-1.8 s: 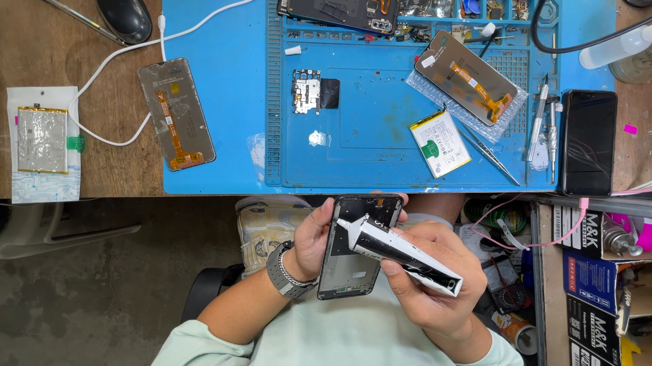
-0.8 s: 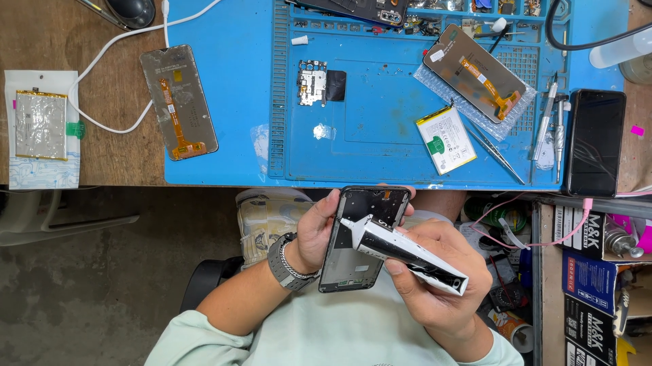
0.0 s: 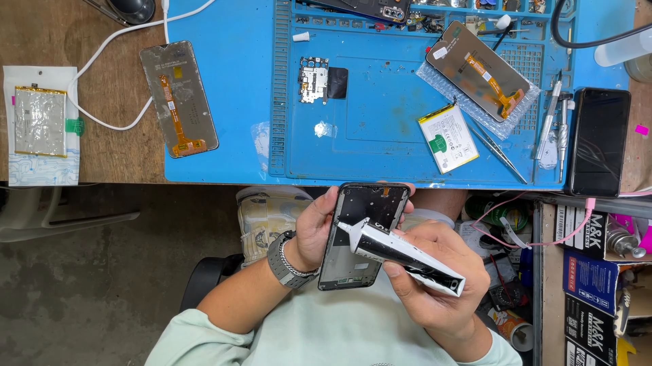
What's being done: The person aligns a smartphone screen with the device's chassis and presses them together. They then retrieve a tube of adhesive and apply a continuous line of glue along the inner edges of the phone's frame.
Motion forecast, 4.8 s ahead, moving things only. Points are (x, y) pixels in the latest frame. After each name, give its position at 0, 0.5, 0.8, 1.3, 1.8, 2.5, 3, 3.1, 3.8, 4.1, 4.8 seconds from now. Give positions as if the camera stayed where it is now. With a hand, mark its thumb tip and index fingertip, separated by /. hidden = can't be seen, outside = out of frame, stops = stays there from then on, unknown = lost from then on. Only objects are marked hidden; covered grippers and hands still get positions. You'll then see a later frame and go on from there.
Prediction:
black and grey phone chassis frame: (363, 236) (362, 234) (362, 232) (362, 229) (361, 226) (360, 223) (359, 221) (360, 219) (358, 218) stops
black and white glue tube: (404, 258) (402, 259) (401, 260) (401, 259) (398, 261) (394, 263) (393, 265) (393, 265) (390, 268) stops
left hand: (335, 188)/(407, 189) (334, 184)/(405, 186) (333, 183)/(402, 185) (334, 179)/(405, 181) (332, 177)/(400, 180) (330, 175)/(400, 178) (328, 171)/(400, 173) (328, 170)/(401, 172) (326, 168)/(400, 169) stops
right hand: (391, 264)/(399, 239) (388, 263)/(395, 239) (386, 265)/(395, 239) (387, 264)/(395, 239) (384, 266)/(391, 241) (381, 270)/(388, 246) (380, 270)/(386, 247) (379, 271)/(385, 247) (377, 273)/(383, 247) (377, 274)/(381, 248) (375, 276)/(378, 251)

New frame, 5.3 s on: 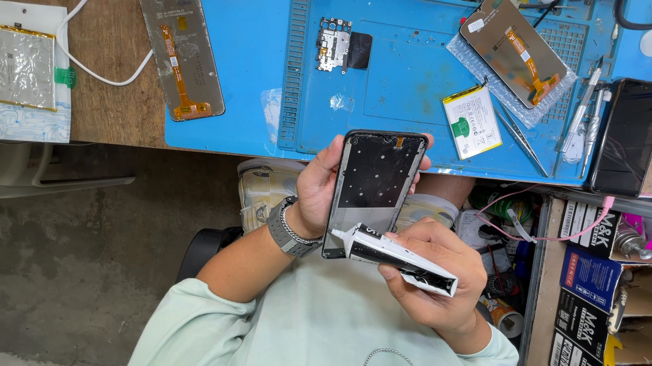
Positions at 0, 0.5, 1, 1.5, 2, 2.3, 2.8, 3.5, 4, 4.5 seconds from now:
black and grey phone chassis frame: (374, 194) (373, 193) (372, 190) (370, 189) (369, 187) (369, 185) stops
black and white glue tube: (398, 260) (397, 262) (395, 263) (393, 265) (391, 266) (391, 266) (390, 267) (388, 267) (386, 269) (384, 272)
left hand: (341, 136)/(417, 143) (339, 135)/(420, 141) (337, 134)/(415, 139) (336, 132)/(412, 135) (332, 127)/(410, 134) (333, 126)/(411, 133) (332, 125)/(410, 130) stops
right hand: (386, 267)/(391, 239) (384, 269)/(388, 241) (382, 268)/(386, 243) (379, 271)/(383, 245) (379, 271)/(380, 247) (379, 273)/(380, 246) (378, 272)/(378, 248) (376, 272)/(377, 247) stops

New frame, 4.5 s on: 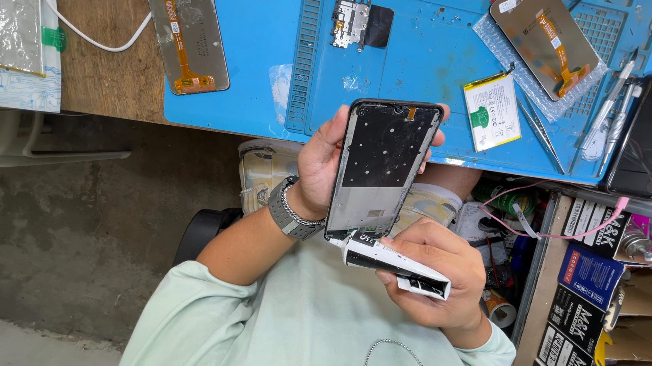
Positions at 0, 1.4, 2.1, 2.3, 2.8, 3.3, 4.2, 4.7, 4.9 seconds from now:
black and grey phone chassis frame: (382, 172) (399, 192) (420, 200) (421, 202) stops
black and white glue tube: (394, 266) (453, 242) (435, 224) (433, 224) (432, 224) (433, 225) (432, 227) stops
left hand: (347, 106)/(430, 114) (383, 121)/(436, 171) (383, 132)/(437, 193) (387, 134)/(441, 199) stops
right hand: (382, 268)/(384, 244) (442, 254)/(442, 220) (420, 231)/(431, 206) (419, 230)/(431, 205) (419, 231)/(427, 207) (420, 232)/(426, 209) stops

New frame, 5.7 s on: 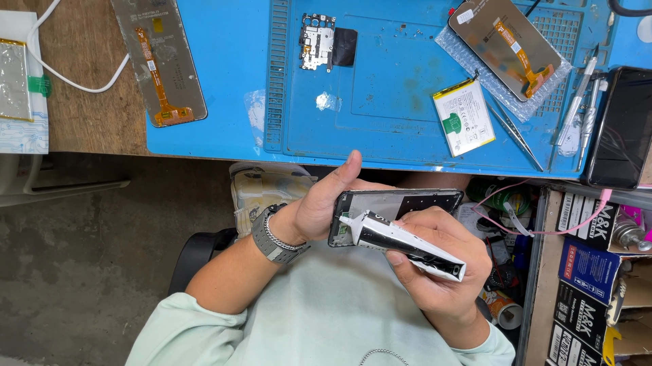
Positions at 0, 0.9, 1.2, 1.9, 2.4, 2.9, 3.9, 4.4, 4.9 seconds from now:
black and grey phone chassis frame: (393, 217) (392, 216) (392, 215) (391, 214) (391, 214) (390, 213) (391, 212) (383, 213) (378, 166)
black and white glue tube: (405, 244) (401, 248) (402, 250) (399, 253) (395, 257) (393, 259) (392, 261) (390, 264) (484, 188)
left hand: (359, 152)/(404, 219) (359, 150)/(398, 223) (359, 148)/(405, 218) (359, 145)/(391, 213) (356, 144)/(402, 210) (355, 144)/(397, 215) (357, 141)/(400, 211) (359, 151)/(407, 203) (343, 89)/(394, 143)
right hand: (393, 251)/(396, 227) (390, 254)/(394, 232) (389, 256)/(394, 237) (387, 259)/(391, 236) (384, 263)/(386, 244) (383, 264)/(383, 246) (382, 268)/(382, 246) (381, 273)/(379, 251) (501, 197)/(456, 153)

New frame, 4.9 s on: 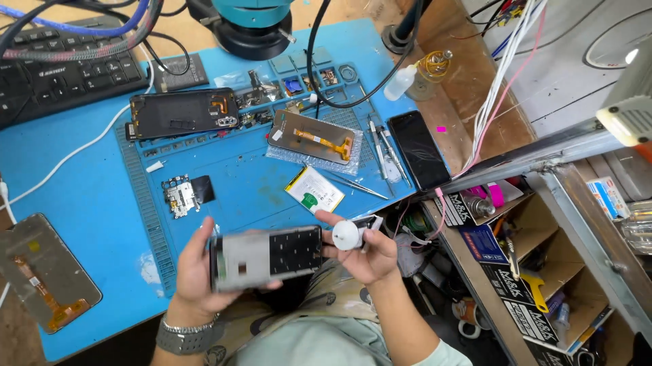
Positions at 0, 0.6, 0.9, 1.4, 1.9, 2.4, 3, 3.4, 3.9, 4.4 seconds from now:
black and grey phone chassis frame: (267, 257) (248, 209) (237, 218) (260, 236) stops
black and white glue tube: (354, 232) (332, 227) (354, 237) (270, 238) (269, 234) (269, 235) (270, 237) (271, 239) (272, 241) (275, 242)
left hand: (210, 218)/(270, 235) (166, 225)/(215, 192) (161, 229)/(219, 185) (189, 241)/(249, 202) (191, 244)/(251, 204) (192, 244)/(253, 208) (191, 244)/(250, 208) (191, 243)/(250, 207) (190, 244)/(248, 207) (186, 244)/(246, 203)
right hand: (365, 232)/(325, 217) (340, 231)/(321, 201) (345, 247)/(346, 223) (262, 246)/(266, 231) (259, 242)/(263, 230) (260, 243)/(264, 231) (259, 246)/(264, 234) (261, 247)/(265, 237) (262, 249)/(266, 239) (265, 251)/(269, 238)

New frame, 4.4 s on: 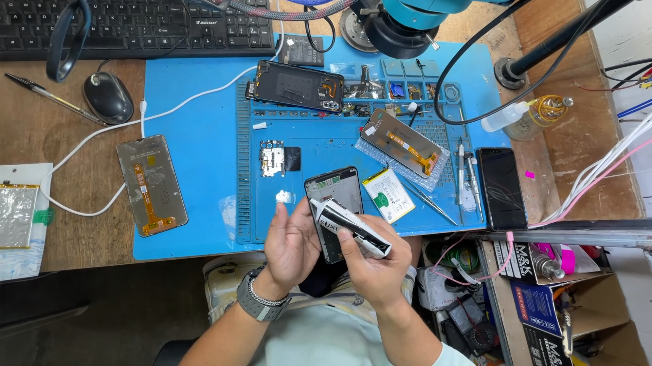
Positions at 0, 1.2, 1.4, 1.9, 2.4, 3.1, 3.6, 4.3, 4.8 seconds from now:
black and grey phone chassis frame: (338, 215) (337, 211) (336, 210) (336, 208) (333, 206) (330, 204) (328, 203) (326, 200) (324, 197)
black and white glue tube: (354, 228) (355, 233) (355, 234) (356, 236) (354, 238) (354, 240) stops
left hand: (279, 201)/(336, 184) (278, 199)/(335, 179) (278, 199)/(334, 179) (277, 197)/(334, 177) (275, 198)/(331, 178) (269, 198)/(327, 176) (269, 196)/(326, 173) (265, 194)/(321, 169) (262, 192)/(319, 166)
right hand: (342, 232)/(348, 221) (344, 237)/(349, 227) (344, 238)/(349, 228) (345, 241)/(351, 230) (344, 242)/(349, 233) (343, 244)/(348, 235) (343, 247)/(348, 236) stops

